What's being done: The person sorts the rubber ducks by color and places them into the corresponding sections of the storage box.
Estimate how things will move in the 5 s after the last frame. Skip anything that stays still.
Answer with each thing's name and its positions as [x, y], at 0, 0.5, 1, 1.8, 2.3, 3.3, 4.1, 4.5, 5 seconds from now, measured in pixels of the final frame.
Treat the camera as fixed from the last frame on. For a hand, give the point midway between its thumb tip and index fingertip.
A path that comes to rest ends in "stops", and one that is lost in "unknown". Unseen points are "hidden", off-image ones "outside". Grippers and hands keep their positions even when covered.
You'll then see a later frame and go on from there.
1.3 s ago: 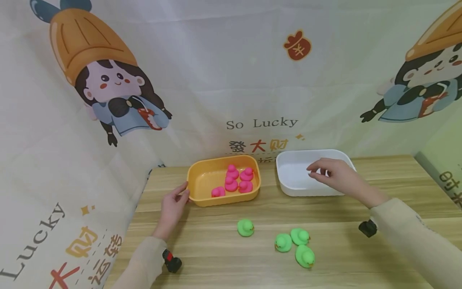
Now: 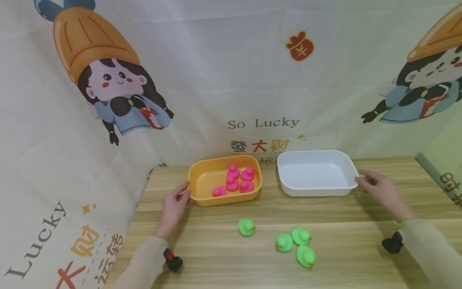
green rubber duck: [246, 227] [246, 227] [246, 227] [246, 227] [247, 227] [258, 212] [282, 173] [293, 168] [303, 168]
left hand: [187, 183] [187, 183] [187, 183] [225, 201] [242, 219] [254, 205] [275, 168] [286, 163] [293, 163]

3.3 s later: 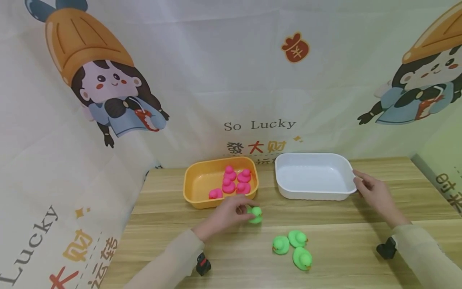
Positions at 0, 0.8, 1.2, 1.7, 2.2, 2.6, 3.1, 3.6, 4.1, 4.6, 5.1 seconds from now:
green rubber duck: [255, 214] [278, 174] [290, 169] [299, 169] [296, 170] [294, 173] stops
left hand: [250, 207] [271, 169] [282, 165] [290, 164] [288, 166] [288, 169] [285, 167] [288, 166] [289, 175] [285, 202] [273, 227]

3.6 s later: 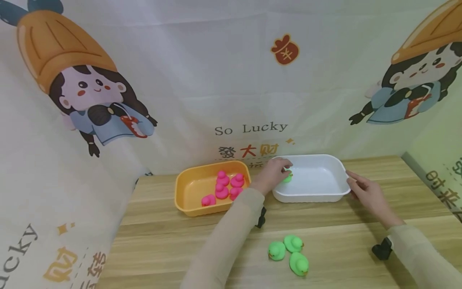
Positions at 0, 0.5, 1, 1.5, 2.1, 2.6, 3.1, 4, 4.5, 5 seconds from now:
green rubber duck: [276, 250] [276, 250] [276, 250] [276, 250] [277, 251] [274, 248] [277, 213] [283, 182] [284, 187] [285, 190]
left hand: [282, 168] [282, 178] [280, 205] [268, 232] [268, 243] [266, 241] [269, 208] [276, 180] stops

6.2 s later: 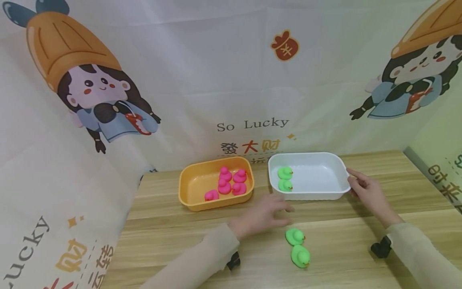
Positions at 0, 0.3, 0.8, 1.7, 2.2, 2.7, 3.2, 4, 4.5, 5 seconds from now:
green rubber duck: [295, 236] [295, 236] [295, 235] [295, 228] [299, 202] [300, 186] [300, 182] [293, 182] stops
left hand: [283, 211] [285, 222] [289, 229] [289, 220] [291, 197] [293, 180] [293, 177] [286, 177] stops

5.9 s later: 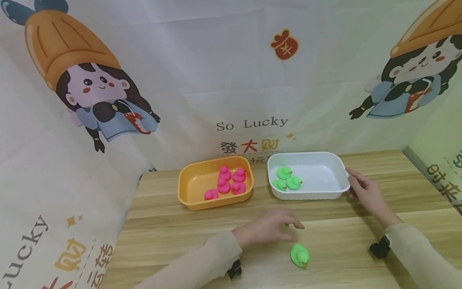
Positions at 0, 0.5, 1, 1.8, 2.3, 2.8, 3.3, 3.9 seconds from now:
green rubber duck: [300, 255] [300, 255] [301, 255] [306, 211] [304, 188] [310, 182] [313, 184] [306, 186]
left hand: [290, 228] [291, 247] [294, 247] [298, 205] [295, 183] [301, 177] [304, 178] [296, 176]

